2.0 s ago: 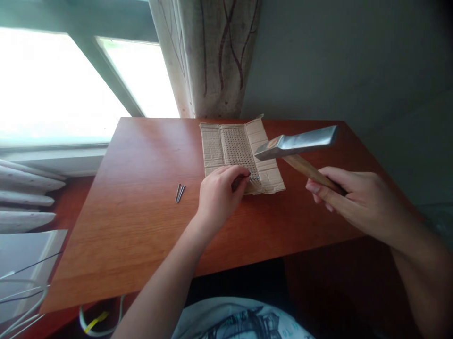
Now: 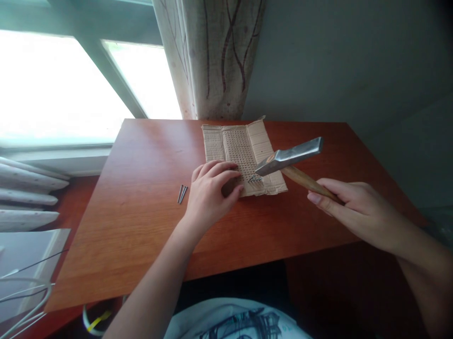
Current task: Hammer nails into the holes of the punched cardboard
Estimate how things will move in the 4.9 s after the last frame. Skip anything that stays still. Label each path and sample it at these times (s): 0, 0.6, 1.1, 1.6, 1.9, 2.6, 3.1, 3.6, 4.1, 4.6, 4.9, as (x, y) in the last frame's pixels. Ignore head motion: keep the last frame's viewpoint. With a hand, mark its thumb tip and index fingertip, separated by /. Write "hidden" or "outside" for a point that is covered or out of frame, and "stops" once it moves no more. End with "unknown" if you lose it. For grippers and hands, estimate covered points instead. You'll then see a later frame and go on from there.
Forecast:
hammer with wooden handle: (296, 175) (289, 175) (277, 177) (279, 177) (277, 180) (278, 180) (352, 163) (372, 159) (375, 146) (342, 123) (355, 129)
left hand: (239, 185)/(242, 177) (240, 184)/(242, 177) (240, 184)/(242, 178) (240, 184)/(242, 177) (240, 184)/(242, 178) (240, 184)/(242, 177) (240, 185)/(243, 178) (239, 184)/(242, 178) (239, 184)/(243, 177) (218, 169)/(222, 165) (180, 183)/(179, 180)
right hand: (305, 196)/(327, 211) (299, 195)/(318, 210) (290, 195)/(303, 207) (289, 195)/(303, 209) (289, 197)/(304, 211) (287, 198)/(302, 210) (324, 172)/(327, 181) (329, 152)/(323, 175) (330, 144)/(328, 172) (310, 129)/(306, 157) (318, 131)/(313, 160)

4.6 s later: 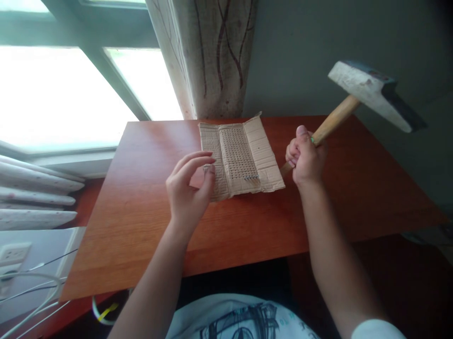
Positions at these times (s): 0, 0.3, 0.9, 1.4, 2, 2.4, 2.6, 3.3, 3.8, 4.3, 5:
hammer with wooden handle: (340, 114) (354, 120) (346, 122) (347, 121) (354, 124) (357, 124) (357, 124) (359, 123) (359, 125) (307, 134) (278, 168)
steel nail: (180, 192) (180, 192) (182, 191) (173, 181) (234, 172) (239, 172) (238, 172) (242, 174) stops
left hand: (212, 168)/(216, 163) (178, 182)/(178, 180) (181, 189)/(178, 192) (176, 183)/(176, 180) (232, 177)/(232, 175) (237, 175)/(238, 175) (236, 174)/(237, 174) (240, 175)/(242, 175) stops
right hand: (305, 123)/(303, 152) (314, 125)/(311, 155) (306, 128)/(305, 158) (305, 128)/(305, 158) (308, 130)/(306, 160) (309, 130)/(308, 161) (312, 129)/(308, 160) (309, 131)/(308, 160) (310, 130)/(308, 160) (297, 158)/(303, 169) (293, 189)/(311, 202)

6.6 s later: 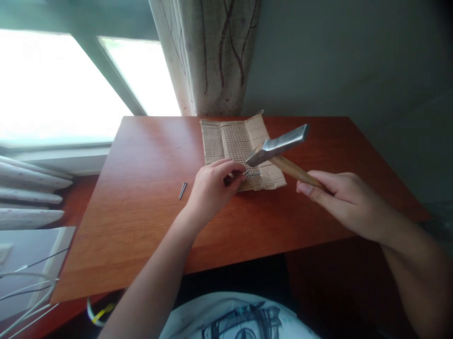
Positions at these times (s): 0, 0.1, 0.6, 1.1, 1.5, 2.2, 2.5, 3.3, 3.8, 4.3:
hammer with wooden handle: (286, 166) (285, 167) (281, 171) (273, 174) (275, 173) (274, 174) (333, 151) (374, 144) (366, 135) (367, 136)
left hand: (240, 176)/(244, 174) (239, 177)/(244, 172) (240, 180)/(243, 176) (240, 180)/(242, 178) (240, 180)/(243, 178) (241, 181)/(241, 177) (240, 181)/(241, 178) (240, 181)/(242, 176) (182, 174)/(181, 170) (183, 186)/(180, 193)
right hand: (297, 189)/(312, 202) (297, 190)/(309, 202) (294, 192)/(305, 204) (286, 193)/(293, 203) (285, 191)/(294, 203) (285, 192)/(291, 203) (314, 170)/(319, 178) (331, 145)/(323, 171) (321, 138)/(320, 166) (322, 138)/(320, 166)

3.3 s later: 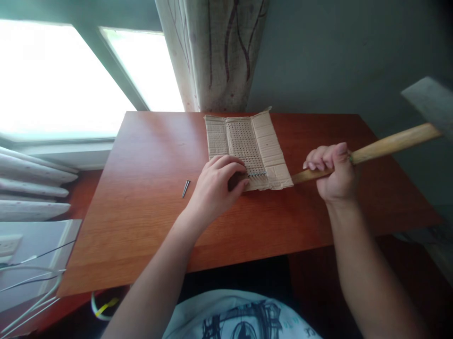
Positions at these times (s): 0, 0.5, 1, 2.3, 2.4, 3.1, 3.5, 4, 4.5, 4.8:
hammer with wooden handle: (393, 144) (384, 134) (385, 135) (394, 138) (395, 138) (395, 137) (390, 137) (307, 147) (283, 163) (285, 164)
steel nail: (185, 188) (185, 188) (185, 184) (245, 167) (245, 167) (246, 168) (248, 169) stops
left hand: (244, 180)/(247, 175) (185, 171)/(184, 167) (186, 184)/(183, 190) (244, 172)/(242, 168) (243, 172)/(242, 168) (244, 172)/(243, 170) (242, 174)/(245, 172) (243, 174)/(245, 175) stops
right hand: (345, 144)/(333, 172) (334, 136)/(330, 166) (335, 137)/(330, 167) (341, 139)/(332, 169) (341, 139)/(332, 169) (337, 139)/(332, 170) (337, 137)/(330, 167) (307, 170)/(316, 182) (303, 181)/(320, 193) (303, 183)/(321, 194)

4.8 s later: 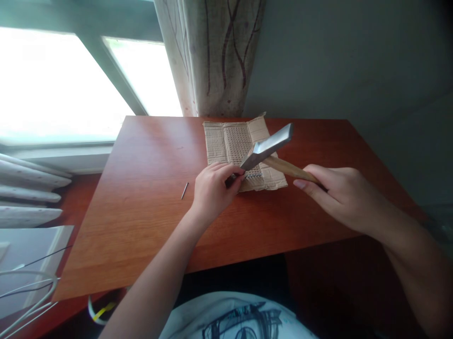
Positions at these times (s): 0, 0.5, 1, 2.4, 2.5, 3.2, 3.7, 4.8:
hammer with wooden handle: (280, 166) (283, 166) (276, 167) (269, 174) (270, 174) (357, 146) (366, 140) (355, 135)
left hand: (239, 177)/(242, 178) (239, 177)/(242, 178) (238, 177)/(241, 176) (239, 181)/(239, 175) (239, 181)/(239, 175) (240, 181)/(240, 175) (241, 181)/(240, 175) (189, 189)/(185, 191)
right hand: (296, 182)/(313, 193) (296, 184)/(312, 195) (292, 184)/(302, 194) (283, 189)/(293, 198) (283, 189)/(294, 198) (318, 159)/(323, 175) (326, 137)/(321, 164) (316, 140)/(314, 163)

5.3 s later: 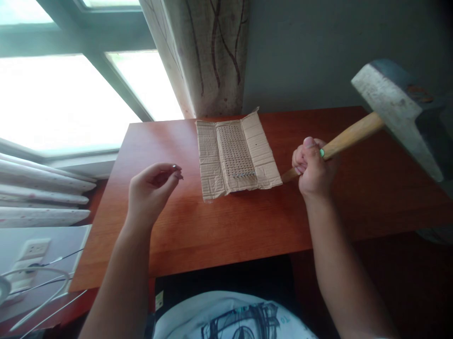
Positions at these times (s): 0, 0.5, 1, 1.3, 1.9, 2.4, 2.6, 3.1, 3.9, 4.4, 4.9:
hammer with wooden handle: (357, 132) (350, 132) (348, 133) (349, 132) (345, 132) (298, 141) (274, 157) (263, 165) (263, 164) (262, 167) (264, 171)
steel nail: (175, 169) (229, 169) (229, 170) (229, 171) (229, 171) (230, 173) (232, 173) (231, 175) (231, 174) (231, 176) (230, 178)
left hand: (181, 174)/(178, 171) (227, 172)/(229, 172) (227, 173)/(229, 172) (227, 173)/(229, 172) (227, 174)/(228, 173) (228, 176)/(231, 177) stops
right hand: (310, 136)/(311, 163) (300, 139)/(304, 167) (299, 141)/(302, 167) (298, 140)/(302, 167) (296, 141)/(301, 167) (279, 153)/(293, 168) (277, 175)/(293, 187) (277, 180)/(302, 195) (279, 182)/(301, 195) (275, 185)/(296, 197) (275, 187)/(294, 201)

